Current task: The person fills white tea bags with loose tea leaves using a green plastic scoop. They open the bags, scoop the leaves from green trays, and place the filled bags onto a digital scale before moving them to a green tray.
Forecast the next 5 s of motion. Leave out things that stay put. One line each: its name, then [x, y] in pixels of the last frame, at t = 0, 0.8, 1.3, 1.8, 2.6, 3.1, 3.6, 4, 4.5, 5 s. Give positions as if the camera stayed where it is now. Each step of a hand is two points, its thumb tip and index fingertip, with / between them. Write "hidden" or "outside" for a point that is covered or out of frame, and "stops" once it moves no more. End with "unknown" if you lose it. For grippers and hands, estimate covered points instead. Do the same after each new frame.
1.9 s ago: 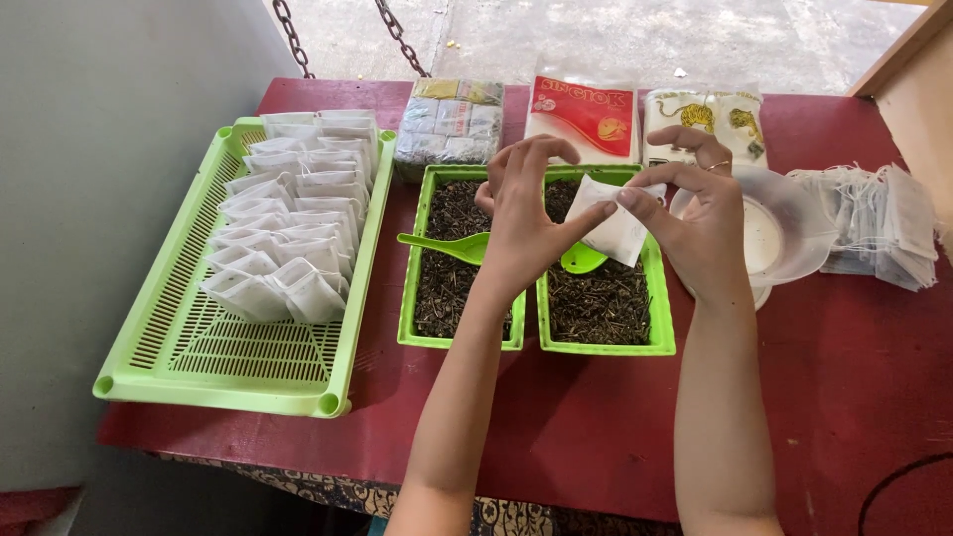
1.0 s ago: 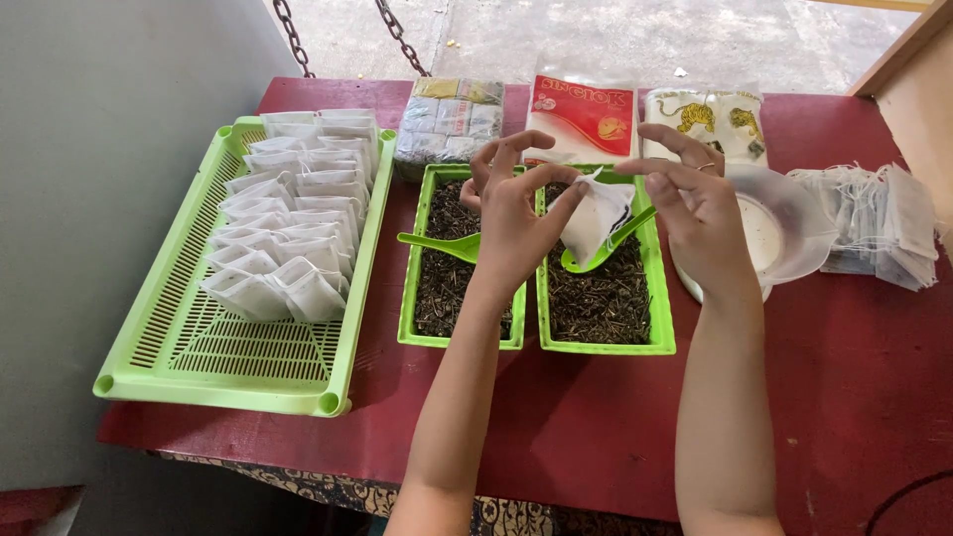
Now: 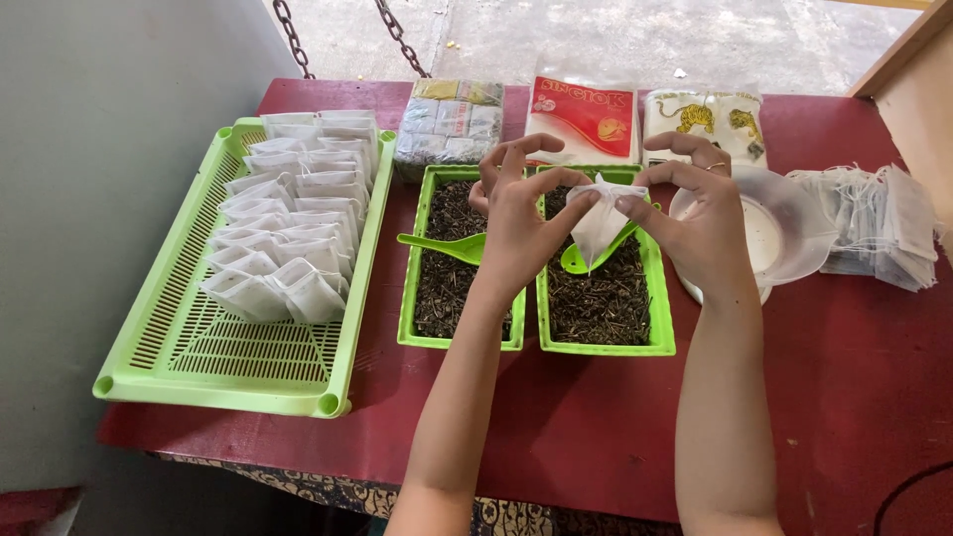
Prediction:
white drawstring tea bag: [600, 217] [597, 214] [599, 210] [592, 212] [575, 197] [577, 197] stops
green plastic scoop: [608, 247] [608, 247] [608, 247] [608, 247] [608, 247] [591, 232] [596, 240] stops
left hand: [598, 196]/[589, 187] [577, 189]/[575, 183] [591, 198]/[583, 176] [628, 255]/[599, 189] [588, 236]/[565, 188] [592, 234]/[566, 185] [597, 239]/[576, 184] stops
right hand: [612, 205]/[631, 190] [621, 198]/[631, 185] [623, 196]/[633, 182] [617, 194]/[627, 182] [651, 211]/[664, 202] [626, 202]/[634, 202] [620, 202]/[626, 202] [633, 236]/[630, 233] [628, 226]/[625, 223] [623, 210]/[621, 214]

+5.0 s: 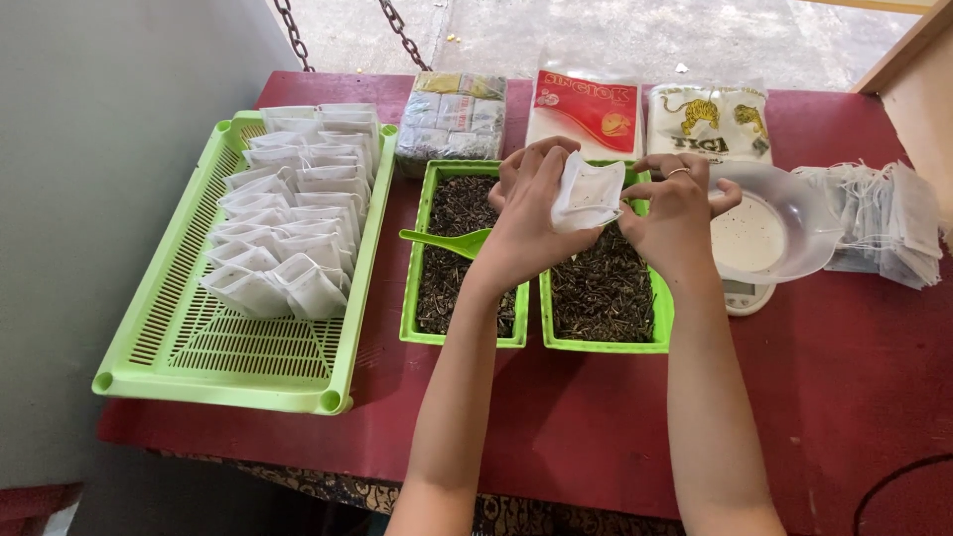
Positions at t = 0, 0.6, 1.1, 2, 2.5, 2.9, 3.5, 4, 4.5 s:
white drawstring tea bag: [587, 194] [589, 196] [587, 195] [584, 194] [587, 195] [582, 195] [555, 217] [578, 219] [578, 189]
green plastic scoop: [604, 242] [607, 245] [622, 232] [590, 234] [605, 234] [626, 229] [663, 205] [638, 178] [671, 138]
left hand: [596, 235]/[577, 181] [599, 236]/[579, 181] [589, 233]/[570, 183] [584, 234]/[565, 182] [584, 235]/[567, 184] [574, 230]/[562, 184] [538, 249]/[522, 207] [601, 253]/[555, 223] [596, 210]/[551, 195]
right hand: [625, 205]/[623, 210] [633, 227]/[630, 227] [653, 205]/[652, 202] [621, 216]/[617, 210] [627, 211]/[625, 207] [658, 200]/[659, 196] [723, 174]/[724, 172] [685, 159]/[677, 167] [751, 143]/[739, 143]

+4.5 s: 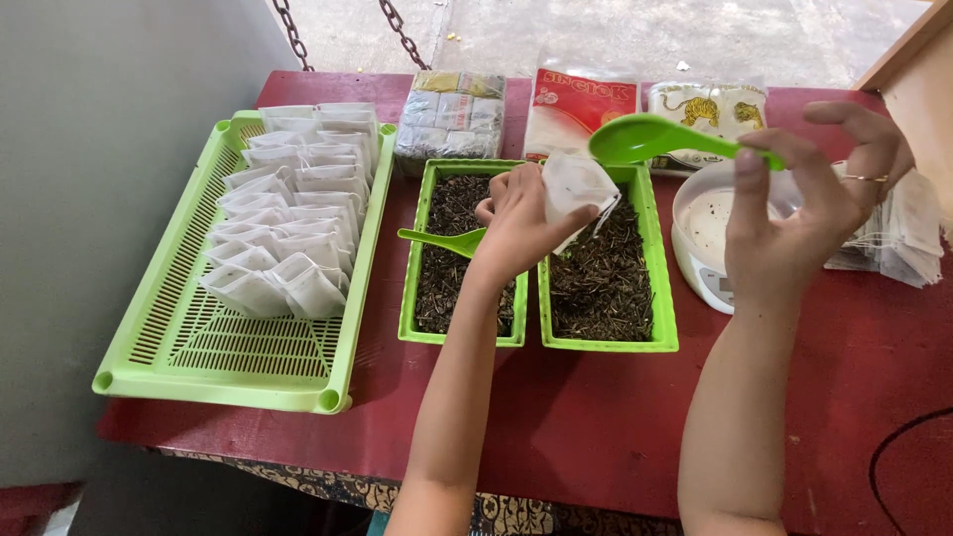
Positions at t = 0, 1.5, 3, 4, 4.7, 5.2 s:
white drawstring tea bag: [578, 188] [610, 169] [617, 142] [614, 160] stops
green plastic scoop: [670, 137] [598, 238] stops
left hand: [596, 209]/[551, 194] [597, 223]/[585, 201] [604, 196]/[588, 172] [591, 175]/[587, 164] [590, 176]/[592, 175] [600, 187]/[592, 180]
right hand: [751, 142]/[739, 141] [631, 186]/[634, 166] [630, 196]/[640, 172] [632, 170]/[634, 171] [627, 181]/[633, 178] [623, 190]/[626, 182]

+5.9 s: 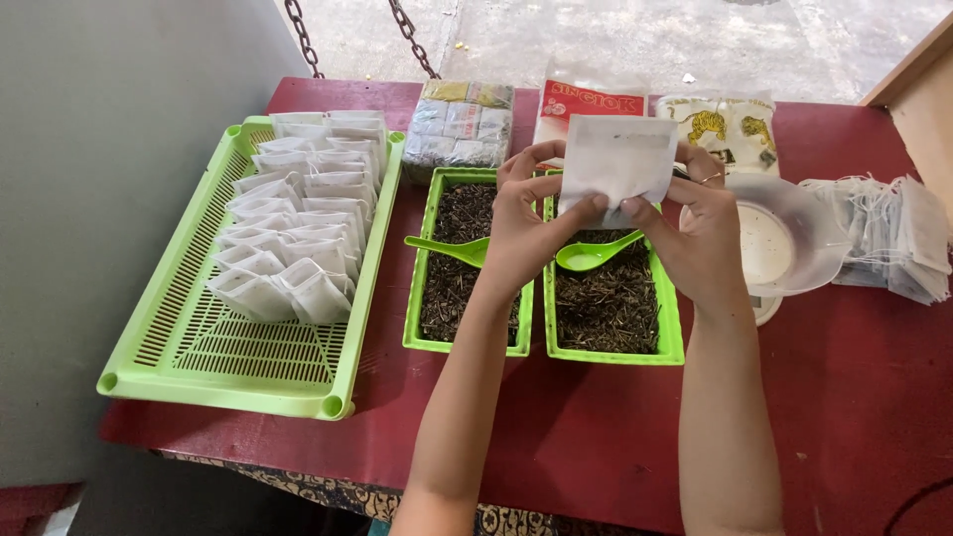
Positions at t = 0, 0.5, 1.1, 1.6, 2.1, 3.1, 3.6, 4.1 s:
white drawstring tea bag: [616, 171] [619, 172] [631, 174] [645, 189] [634, 222] [632, 232] [605, 217] [603, 228]
left hand: [607, 201]/[600, 183] [604, 200]/[599, 182] [609, 232]/[605, 202] [619, 233]/[612, 210] [610, 237]/[610, 220] [618, 218]/[616, 204] [591, 201]/[592, 189] [592, 206]/[593, 196]
right hand: [624, 201]/[625, 189] [613, 211]/[619, 190] [621, 198]/[627, 199] [616, 210]/[627, 190] [642, 200]/[644, 193] [627, 214]/[641, 199] [659, 193]/[660, 181] [621, 213]/[625, 202]

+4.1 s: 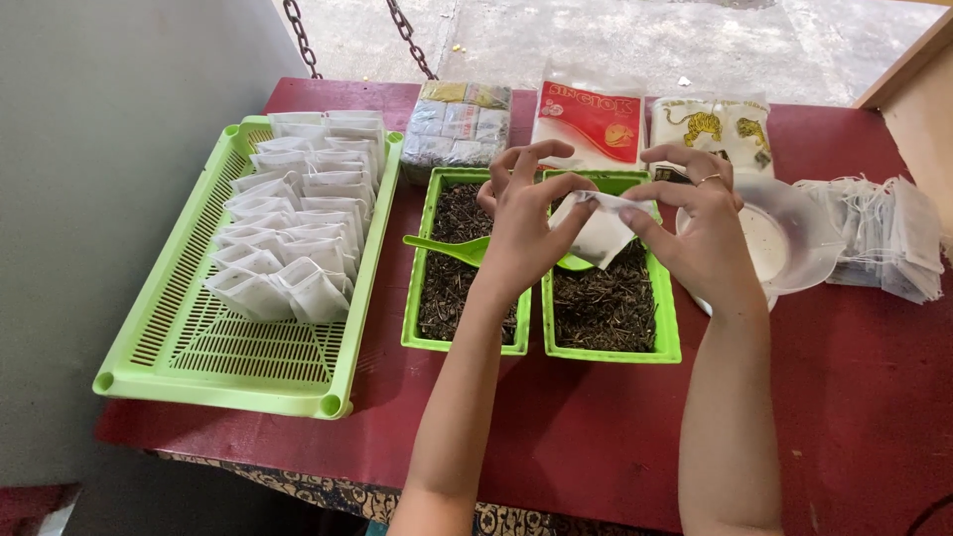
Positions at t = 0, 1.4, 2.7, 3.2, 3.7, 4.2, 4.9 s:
white drawstring tea bag: [602, 228] [611, 216] [612, 220] [610, 213] [598, 194] stops
left hand: [590, 206]/[591, 195] [600, 205]/[591, 186] [619, 227]/[607, 166] [625, 250]/[606, 208] [592, 235]/[572, 194] stops
right hand: [619, 213]/[623, 202] [629, 208]/[641, 193] [629, 207]/[641, 194] [634, 198]/[645, 184] [661, 216]/[669, 198] [667, 232]/[666, 226] [626, 229]/[635, 224]

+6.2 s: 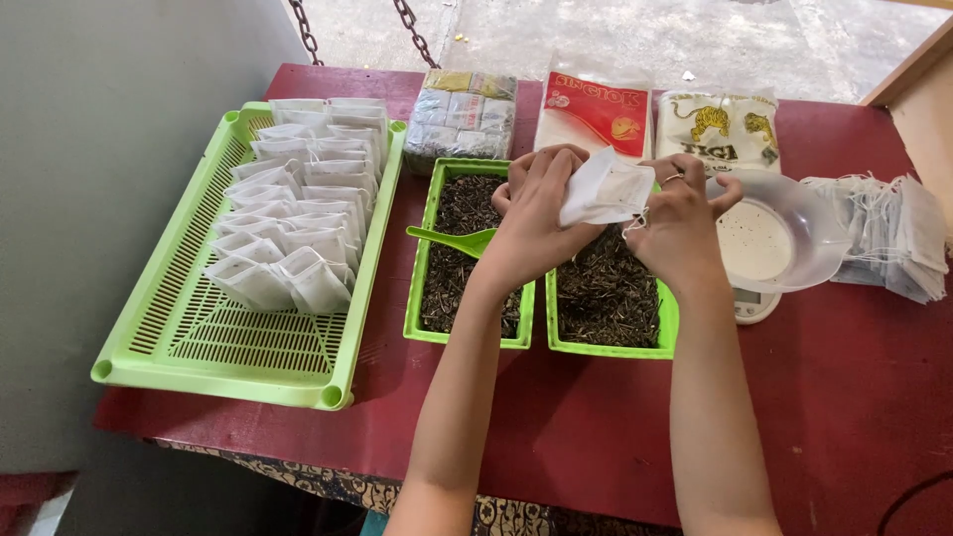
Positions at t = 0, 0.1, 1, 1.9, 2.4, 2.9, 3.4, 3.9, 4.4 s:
white drawstring tea bag: [606, 189] [607, 189] [602, 187] [576, 197] [584, 193] [582, 171] [583, 167] [611, 177] [610, 178]
green plastic scoop: [600, 235] [600, 235] [623, 235] [695, 181] [664, 160] [729, 132] [622, 232] stops
left hand: [599, 225]/[585, 188] [600, 226]/[584, 188] [589, 223]/[576, 186] [544, 231]/[540, 197] [581, 222]/[559, 198] [585, 205]/[556, 189] [590, 208]/[556, 182] [611, 221]/[577, 190] [617, 221]/[606, 197]
right hand: [635, 227]/[637, 218] [636, 224]/[638, 219] [662, 209]/[665, 207] [783, 161]/[779, 178] [724, 166]/[713, 153] [814, 150]/[796, 155] [671, 206]/[678, 207] [623, 195]/[639, 185] [633, 203]/[645, 171]

